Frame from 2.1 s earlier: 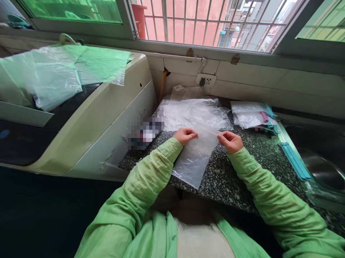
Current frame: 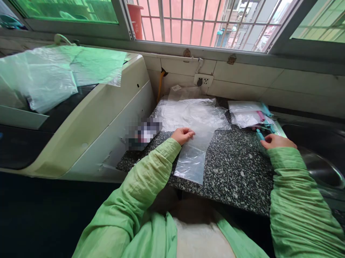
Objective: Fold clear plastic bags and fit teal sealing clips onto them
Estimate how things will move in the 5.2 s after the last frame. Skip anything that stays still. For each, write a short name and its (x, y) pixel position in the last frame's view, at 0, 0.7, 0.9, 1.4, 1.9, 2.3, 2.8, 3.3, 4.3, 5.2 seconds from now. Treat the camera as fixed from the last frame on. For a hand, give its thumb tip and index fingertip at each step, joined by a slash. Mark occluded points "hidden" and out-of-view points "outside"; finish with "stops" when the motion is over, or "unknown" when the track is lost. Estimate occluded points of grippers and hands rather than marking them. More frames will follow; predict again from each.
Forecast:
clear plastic bag: (194, 154) (191, 158) (193, 161) (193, 163) (189, 161) stops
teal sealing clip: (261, 138) (202, 136) (202, 137) (202, 140) (200, 140) (199, 140) (200, 140) (201, 140) stops
right hand: (257, 137)/(261, 137) (204, 139)/(202, 136) (204, 140)/(202, 137) (202, 143)/(200, 140) (202, 143)/(204, 141) (203, 143)/(205, 141) (204, 143)/(205, 142) (204, 143)/(205, 141) (204, 143)/(205, 140) (207, 143)/(208, 140)

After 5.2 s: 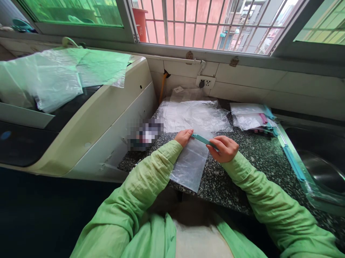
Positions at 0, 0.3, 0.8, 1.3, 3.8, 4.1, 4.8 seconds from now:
clear plastic bag: (190, 161) (191, 161) (191, 160) (190, 159) (189, 152) stops
teal sealing clip: (204, 140) (205, 140) (208, 138) (212, 139) (225, 127) (225, 127) (224, 131)
left hand: (194, 128)/(192, 138) (194, 128)/(193, 138) (192, 127)/(192, 137) (191, 126)/(191, 136) (183, 119)/(185, 127) (184, 118)/(185, 128) (186, 121)/(186, 130)
right hand: (208, 145)/(209, 142) (210, 144)/(211, 141) (214, 143)/(215, 139) (220, 141)/(220, 138) (244, 128)/(240, 127) (243, 128)/(238, 128) (226, 133)/(227, 127)

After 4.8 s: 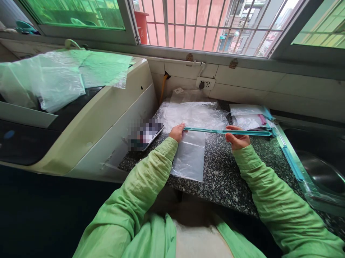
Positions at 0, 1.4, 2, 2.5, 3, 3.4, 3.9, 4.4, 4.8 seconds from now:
teal sealing clip: (224, 132) (227, 134) (223, 135) (220, 137) (220, 137) (219, 135) (218, 136) (206, 134) (202, 132)
left hand: (186, 122)/(186, 131) (197, 135)/(194, 135) (197, 131)/(194, 134) stops
right hand: (226, 133)/(227, 127) (220, 135)/(222, 132) (219, 136)/(221, 134) (215, 139)/(216, 136) (215, 139)/(217, 137) (217, 137)/(218, 135) (219, 138)/(219, 135) (218, 140)/(217, 135) (217, 139)/(215, 132)

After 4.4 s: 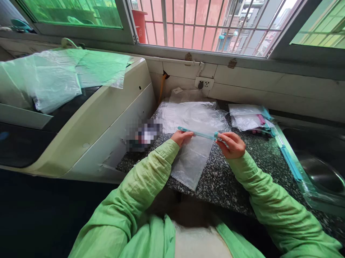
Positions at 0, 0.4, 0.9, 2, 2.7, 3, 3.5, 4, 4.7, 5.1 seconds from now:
clear plastic bag: (193, 157) (193, 158) (193, 158) (191, 159) (188, 162) (188, 162) (187, 162) (187, 165) (189, 165) (191, 163)
teal sealing clip: (205, 135) (201, 133) (198, 133) (196, 133) (198, 139) (198, 139) (199, 141) (201, 145) (201, 143) (202, 141)
right hand: (217, 141)/(215, 135) (216, 140)/(213, 132) (214, 139)/(211, 135) (211, 140)/(207, 136) (208, 145)/(208, 143) (207, 148)/(210, 148) (207, 149)/(211, 150) (203, 148)/(207, 150) (204, 146)/(210, 149) (205, 144)/(209, 146)

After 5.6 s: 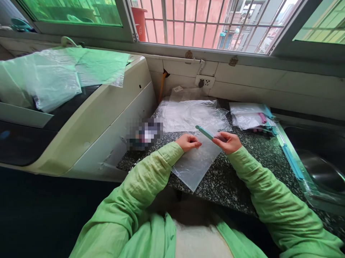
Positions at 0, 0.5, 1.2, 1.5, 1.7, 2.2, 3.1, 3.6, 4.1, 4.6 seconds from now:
clear plastic bag: (197, 158) (199, 160) (206, 148) (205, 148) (205, 148) (215, 143) (207, 151) (207, 151) (201, 165) (199, 169)
teal sealing clip: (206, 134) (206, 134) (216, 127) (215, 126) (215, 126) (226, 122) (216, 127) (216, 127) (206, 136) (203, 140)
right hand: (211, 139)/(215, 142) (212, 138)/(215, 141) (221, 132)/(222, 134) (220, 131)/(222, 133) (220, 132)/(222, 133) (230, 127)/(230, 128) (222, 132)/(222, 132) (221, 132)/(222, 133) (213, 139)/(214, 140) (209, 143)/(212, 145)

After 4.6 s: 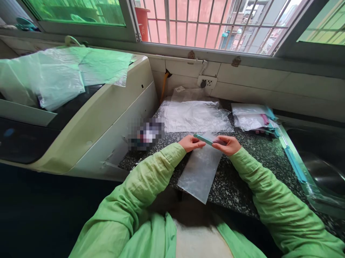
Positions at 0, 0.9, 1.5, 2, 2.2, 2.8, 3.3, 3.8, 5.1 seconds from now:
clear plastic bag: (201, 169) (203, 154) (201, 144) (199, 141) (197, 137) (197, 137) (199, 143) (200, 162) (256, 114)
teal sealing clip: (205, 140) (202, 131) (196, 123) (193, 121) (189, 118) (188, 118) (194, 123) (205, 137) (272, 107)
left hand: (207, 145)/(201, 148) (199, 130)/(192, 129) (192, 123)/(186, 125) (188, 122)/(183, 123) (184, 118)/(181, 121) (183, 119)/(179, 121) (189, 122)/(184, 124) unknown
right hand: (211, 144)/(214, 145) (210, 139)/(214, 144) (209, 141)/(211, 146) (208, 144)/(211, 147) (208, 145)/(211, 150) (209, 145)/(213, 149) (213, 144)/(213, 144) (216, 141)/(218, 140) (273, 114)/(273, 118)

